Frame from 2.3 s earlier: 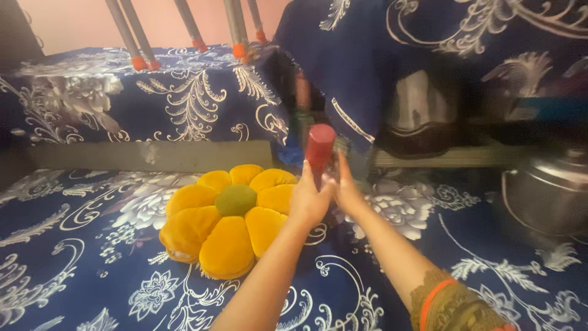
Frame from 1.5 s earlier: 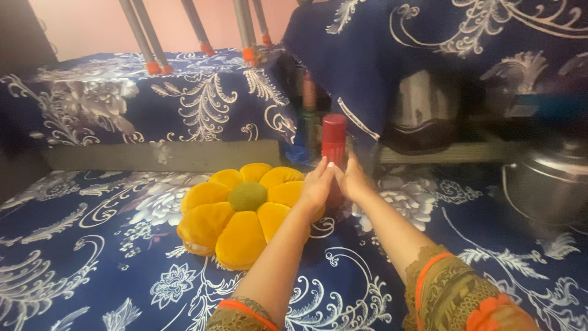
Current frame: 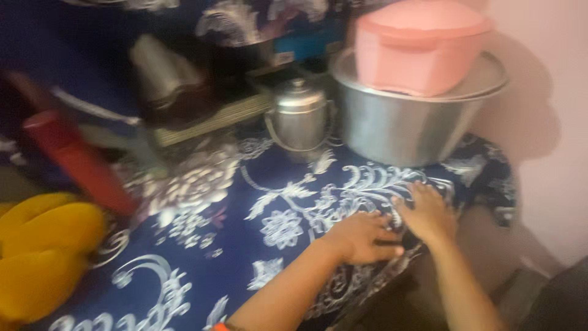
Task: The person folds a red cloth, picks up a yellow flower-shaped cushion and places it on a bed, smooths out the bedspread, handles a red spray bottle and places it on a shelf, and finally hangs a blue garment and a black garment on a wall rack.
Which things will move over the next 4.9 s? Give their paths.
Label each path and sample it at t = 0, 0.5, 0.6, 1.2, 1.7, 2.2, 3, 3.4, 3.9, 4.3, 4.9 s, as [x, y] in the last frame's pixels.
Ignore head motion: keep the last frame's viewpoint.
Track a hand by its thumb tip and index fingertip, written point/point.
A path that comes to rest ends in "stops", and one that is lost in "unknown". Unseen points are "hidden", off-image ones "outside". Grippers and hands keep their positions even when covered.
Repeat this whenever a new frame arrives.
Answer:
left hand: [400, 256]/[397, 239] [441, 226]/[434, 206] [424, 195]/[429, 197] [270, 198]/[255, 181] [382, 215]/[383, 207] [322, 212]/[340, 230] [172, 252]/[177, 248] [161, 264]/[139, 243] [238, 262]/[222, 233] [309, 257]/[304, 222] [283, 214]/[262, 192]
right hand: [394, 199]/[409, 181] [443, 183]/[457, 171] [437, 174]/[445, 167] [280, 205]/[282, 182] [404, 205]/[432, 192] [381, 211]/[405, 198] [209, 250]/[208, 221] [170, 267]/[171, 237] [242, 252]/[251, 217] [309, 234]/[324, 205] [287, 231]/[294, 199]

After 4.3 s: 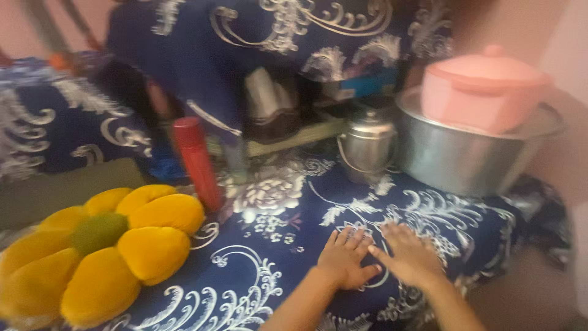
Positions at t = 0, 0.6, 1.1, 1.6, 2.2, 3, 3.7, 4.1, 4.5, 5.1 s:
left hand: [378, 269]/[369, 238] [348, 228]/[327, 207] [412, 229]/[394, 205] [556, 321]/[520, 325] outside unknown
right hand: [373, 250]/[386, 225] [354, 243]/[358, 216] [415, 234]/[427, 212] outside/[510, 319] outside unknown

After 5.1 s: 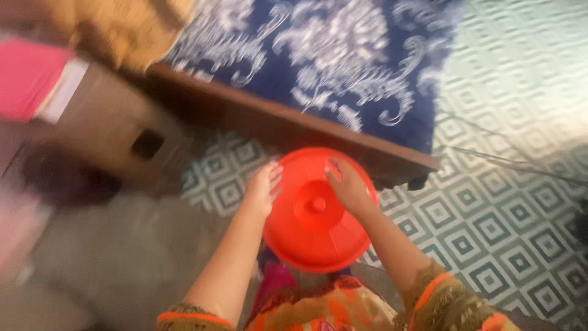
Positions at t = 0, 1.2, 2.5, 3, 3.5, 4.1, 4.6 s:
red plastic bucket with lid: [317, 208] [316, 209] [314, 208] [262, 198] [183, 162] [185, 161] [180, 161]
left hand: [272, 165]/[276, 164] [288, 185]/[268, 173] [261, 170]/[262, 178] [201, 173]/[212, 179] [125, 165]/[139, 167] [146, 168]/[125, 177] [181, 175]/[156, 172]
right hand: [327, 171]/[332, 159] [355, 203]/[372, 195] [371, 202]/[362, 206] [318, 176]/[314, 185] [214, 122]/[233, 131] [209, 117]/[230, 130] [206, 123]/[230, 126]

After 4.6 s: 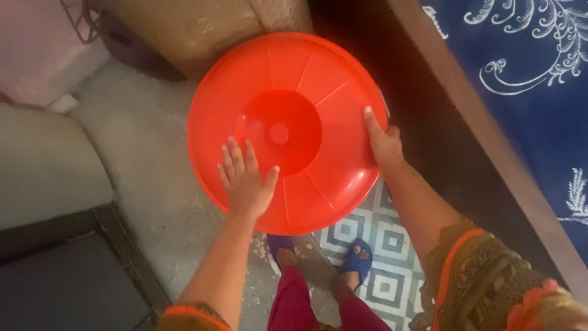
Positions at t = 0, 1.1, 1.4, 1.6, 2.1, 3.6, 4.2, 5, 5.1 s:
red plastic bucket with lid: [285, 134] [303, 153] stops
left hand: [278, 171]/[247, 143] [156, 129]/[97, 46] unknown
right hand: [367, 112]/[388, 126] [170, 143]/[138, 63] unknown

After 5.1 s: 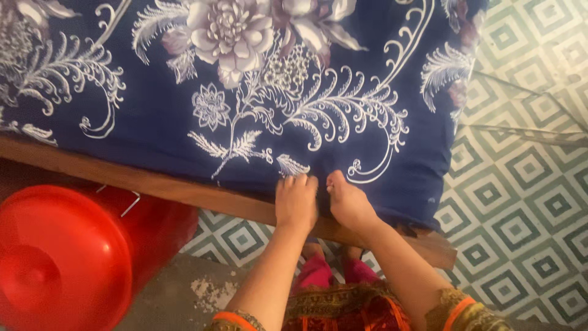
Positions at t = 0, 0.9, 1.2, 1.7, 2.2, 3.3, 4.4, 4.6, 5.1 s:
left hand: [310, 192]/[313, 185] [304, 193]/[306, 178] [312, 199]/[316, 190] [343, 200]/[350, 189] [357, 206]/[357, 201] [441, 241]/[398, 220] [381, 211]/[375, 213] [323, 204]/[315, 203] [317, 201]/[311, 199]
right hand: [327, 190]/[330, 180] [376, 210]/[364, 190] [380, 217]/[364, 197] [386, 224]/[371, 199] [445, 230]/[431, 218] [424, 225]/[421, 222] [414, 205]/[406, 198] [345, 208]/[337, 199] [324, 205]/[322, 209]

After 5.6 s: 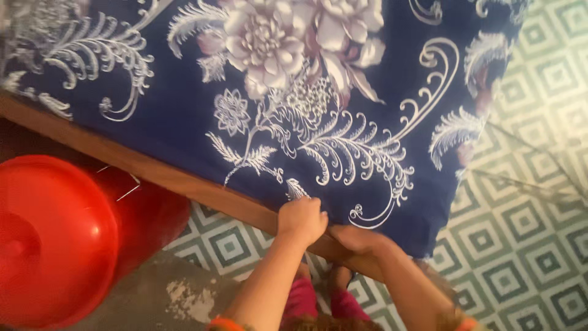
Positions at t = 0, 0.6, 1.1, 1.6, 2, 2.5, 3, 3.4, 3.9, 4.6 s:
left hand: [323, 214]/[314, 212] [239, 173]/[241, 177] [203, 160]/[207, 158] [190, 156]/[196, 152] [200, 166]/[199, 162] [213, 173]/[210, 175] [216, 177]/[216, 179] [218, 174]/[212, 180] [138, 142]/[135, 148] [140, 147]/[142, 153]
right hand: [331, 231]/[325, 233] [258, 185]/[256, 182] [227, 169]/[232, 171] [198, 159]/[212, 138] [211, 171]/[217, 164] [219, 182]/[231, 191] [244, 189]/[253, 193] [244, 195]/[247, 200] [143, 157]/[155, 155] [112, 155]/[132, 129]

